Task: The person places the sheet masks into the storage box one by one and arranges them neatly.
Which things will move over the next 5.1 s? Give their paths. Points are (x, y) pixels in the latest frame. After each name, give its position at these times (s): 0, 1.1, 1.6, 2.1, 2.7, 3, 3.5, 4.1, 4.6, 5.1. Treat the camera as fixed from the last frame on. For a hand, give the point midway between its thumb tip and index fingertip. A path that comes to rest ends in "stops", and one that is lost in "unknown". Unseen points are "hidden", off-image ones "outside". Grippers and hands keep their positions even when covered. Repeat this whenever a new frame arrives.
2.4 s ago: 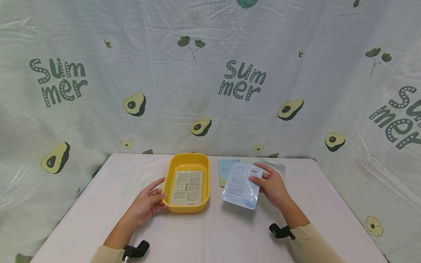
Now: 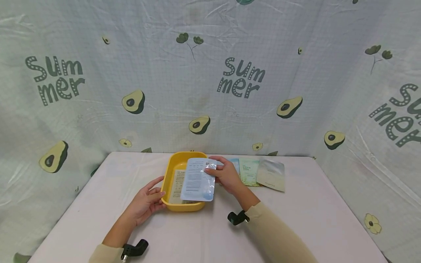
pale blue sheet mask packet with barcode: (199, 180) (187, 179) (186, 182) (186, 183) (186, 183) (186, 183) stops
right hand: (203, 164) (190, 163) (189, 166) (191, 167) (193, 168) (194, 169) (194, 169) (195, 169) (198, 168) (204, 165)

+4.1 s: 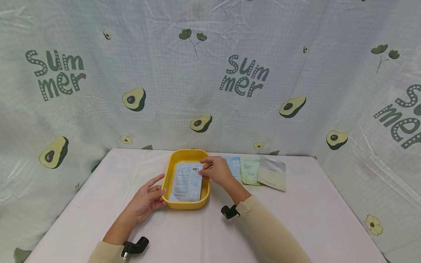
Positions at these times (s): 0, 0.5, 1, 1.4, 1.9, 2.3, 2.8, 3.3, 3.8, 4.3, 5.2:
right hand: (196, 168) (199, 166) (205, 163) (214, 164) (223, 167) (230, 169) (240, 170) (250, 167) (261, 164) (268, 161) (271, 161)

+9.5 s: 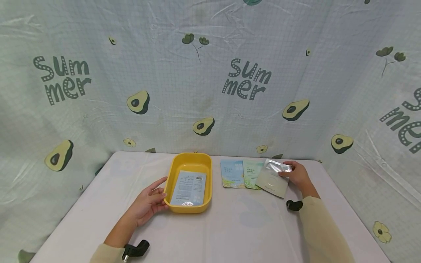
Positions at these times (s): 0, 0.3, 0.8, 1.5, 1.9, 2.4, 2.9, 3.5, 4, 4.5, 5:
silver and cream sheet mask packet: (273, 179) (272, 179) (269, 182) (264, 184) (260, 186) (257, 189) (253, 192) (250, 195) (244, 197) (237, 195) (228, 192)
right hand: (279, 169) (276, 169) (273, 169) (268, 169) (263, 171) (262, 173) (258, 176) (254, 178) (248, 179) (241, 176) (232, 173)

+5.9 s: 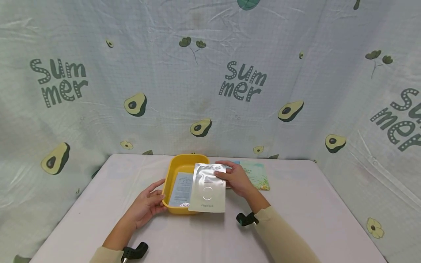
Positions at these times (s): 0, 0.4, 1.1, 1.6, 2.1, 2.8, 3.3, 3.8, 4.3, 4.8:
silver and cream sheet mask packet: (209, 188) (201, 184) (192, 182) (188, 180) (187, 183) (187, 184) (187, 185) stops
right hand: (212, 167) (206, 164) (198, 163) (193, 160) (190, 163) (192, 167) (193, 167) (194, 168) (196, 168) (199, 168)

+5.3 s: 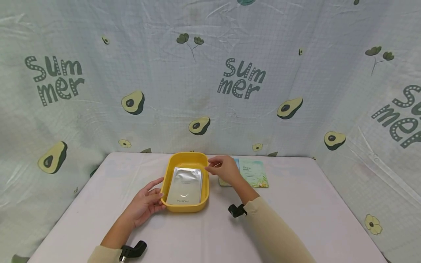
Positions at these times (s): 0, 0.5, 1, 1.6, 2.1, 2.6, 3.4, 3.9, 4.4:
right hand: (204, 165) (211, 168) (223, 170) (237, 170) (247, 166) (250, 163) stops

